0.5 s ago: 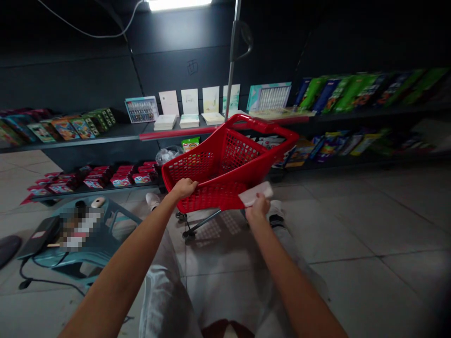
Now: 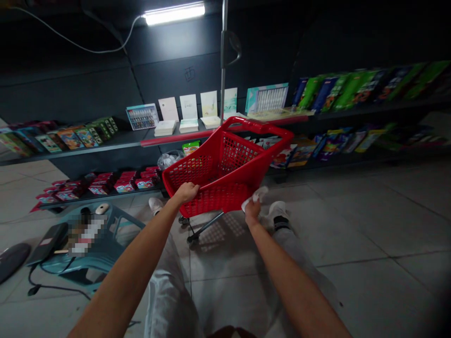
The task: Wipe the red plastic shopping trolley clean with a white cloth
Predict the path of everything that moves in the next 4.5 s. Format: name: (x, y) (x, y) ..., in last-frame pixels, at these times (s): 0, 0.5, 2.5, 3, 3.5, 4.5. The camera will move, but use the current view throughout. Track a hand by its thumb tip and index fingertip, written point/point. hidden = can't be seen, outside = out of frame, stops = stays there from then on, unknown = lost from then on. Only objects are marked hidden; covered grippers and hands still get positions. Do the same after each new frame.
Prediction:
white cloth: (255, 198) hidden (230, 146) (240, 153) (251, 161) (238, 163)
left hand: (197, 186)/(195, 196) (205, 186)/(197, 198) (183, 194)/(176, 190) (180, 191)/(174, 189) (175, 181)/(175, 182) (218, 180)/(211, 183)

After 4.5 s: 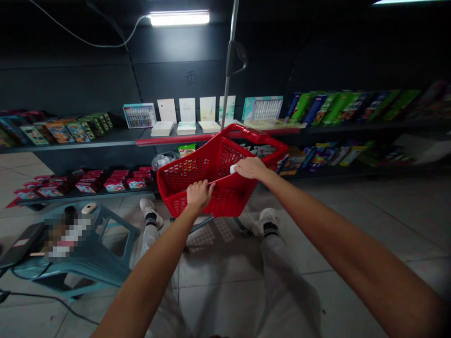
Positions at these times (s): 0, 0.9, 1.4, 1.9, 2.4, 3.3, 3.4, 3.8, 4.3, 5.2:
red plastic shopping trolley: (216, 177) (215, 176) (215, 176) (215, 175) (215, 176) (217, 172) (217, 172) (213, 174) (210, 175) (204, 179)
white cloth: (234, 169) (240, 166) (236, 166) (236, 166) (237, 165) (228, 167) (226, 168) (228, 162) (230, 174) (227, 181)
left hand: (213, 185)/(206, 187) (203, 181)/(198, 186) (197, 179)/(192, 185) (197, 179)/(192, 184) (198, 178)/(193, 184) (230, 185)/(224, 166) (233, 188)/(224, 166) (239, 192)/(218, 166) (228, 197)/(213, 172) (195, 205)/(180, 177)
right hand: (235, 167)/(239, 169) (244, 170)/(237, 167) (242, 168)/(240, 164) (242, 168)/(239, 165) (241, 169)/(240, 166) (228, 171)/(228, 172) (229, 171)/(226, 171) (237, 159)/(229, 157) (242, 187)/(227, 184) (251, 188)/(237, 182)

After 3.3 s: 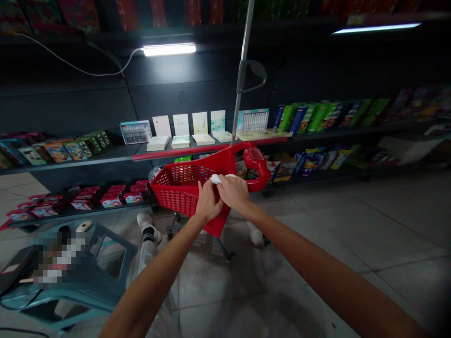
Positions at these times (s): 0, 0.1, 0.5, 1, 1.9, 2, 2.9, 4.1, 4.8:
red plastic shopping trolley: (209, 184) (209, 184) (206, 186) (202, 187) (197, 192) (196, 191) (190, 197) (187, 198) (201, 195)
white cloth: (219, 178) (217, 180) (218, 174) (220, 186) (216, 193) (218, 187) (210, 175) (242, 122) (246, 134)
left hand: (222, 196)/(216, 178) (226, 199)/(215, 178) (231, 202)/(210, 178) (222, 207)/(206, 184) (190, 217)/(174, 191) (186, 219)/(170, 191) (206, 250)/(202, 240) (195, 197)/(191, 197) (185, 193)/(188, 189)
right hand: (219, 183)/(219, 183) (219, 182)/(218, 182) (225, 171)/(219, 169) (231, 198)/(218, 195) (239, 199)/(226, 194) (239, 193)/(226, 188) (220, 174)/(218, 166) (257, 130)/(245, 115) (243, 140)/(241, 126)

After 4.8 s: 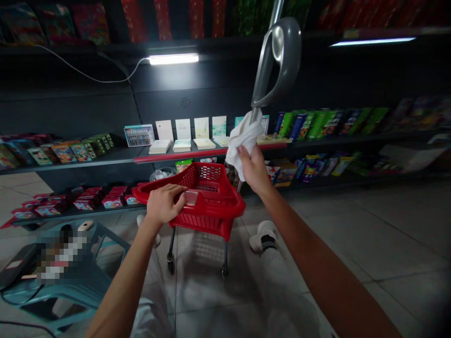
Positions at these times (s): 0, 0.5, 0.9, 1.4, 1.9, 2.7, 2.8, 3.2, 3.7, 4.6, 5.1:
red plastic shopping trolley: (199, 198) (194, 197) (192, 194) (193, 194) (194, 193) (187, 195) (187, 194) (188, 193) stops
white cloth: (242, 141) (217, 171) (192, 179) (186, 192) (200, 192) (229, 188) (234, 187) (217, 192) (232, 191) (181, 198) (175, 219)
left hand: (184, 195)/(188, 191) (175, 195)/(183, 189) (192, 201)/(189, 191) (170, 198)/(169, 197) (159, 196)/(159, 197) (147, 193)/(147, 192) (145, 192)/(146, 191) (158, 197)/(148, 191) (165, 200)/(160, 201) (169, 203)/(167, 199) (167, 210)/(168, 201)
right hand: (240, 147)/(239, 134) (215, 178)/(215, 164) (191, 195)/(190, 182) (195, 200)/(186, 192) (208, 198)/(202, 188) (235, 192)/(232, 185) (240, 193)/(237, 185) (223, 197)/(216, 187) (240, 193)/(234, 186) (182, 204)/(180, 196) (178, 224)/(173, 219)

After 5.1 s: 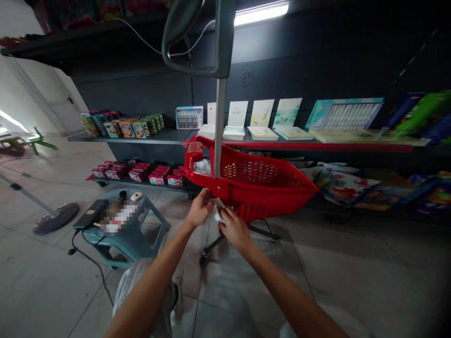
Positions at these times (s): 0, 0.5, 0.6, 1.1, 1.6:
white cloth: (219, 213) (330, 198) (299, 207) (231, 207) (288, 198)
left hand: (215, 202)/(216, 192) (223, 199)/(220, 194) (226, 201)/(223, 196) (224, 200)/(223, 191) (217, 196)/(215, 187)
right hand: (222, 220)/(217, 213) (321, 201)/(331, 199) (298, 208)/(302, 207) (229, 217)/(227, 206) (289, 201)/(292, 195)

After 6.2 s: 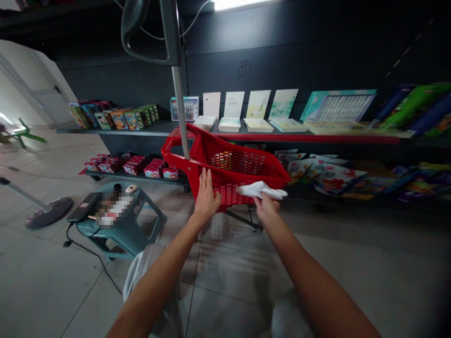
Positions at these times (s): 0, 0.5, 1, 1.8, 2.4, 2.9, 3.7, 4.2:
red plastic shopping trolley: (225, 171) (226, 173) (224, 174) (220, 181) (226, 188) (223, 188) stops
white cloth: (259, 191) (284, 180) (272, 182) (260, 206) (252, 226) (238, 231) (234, 230) (229, 228)
left hand: (217, 193)/(210, 169) (215, 191)/(214, 169) (211, 189)/(213, 178) (193, 189)/(191, 174) (228, 201)/(201, 189) (210, 199)/(194, 181) (202, 219)/(214, 203) (191, 210)/(195, 190)
right hand: (259, 192)/(266, 191) (285, 185)/(289, 182) (272, 180)/(270, 176) (266, 204)/(261, 201) (250, 219)/(258, 228) (230, 227)/(233, 231) (236, 229)/(230, 232) (225, 226)/(221, 230)

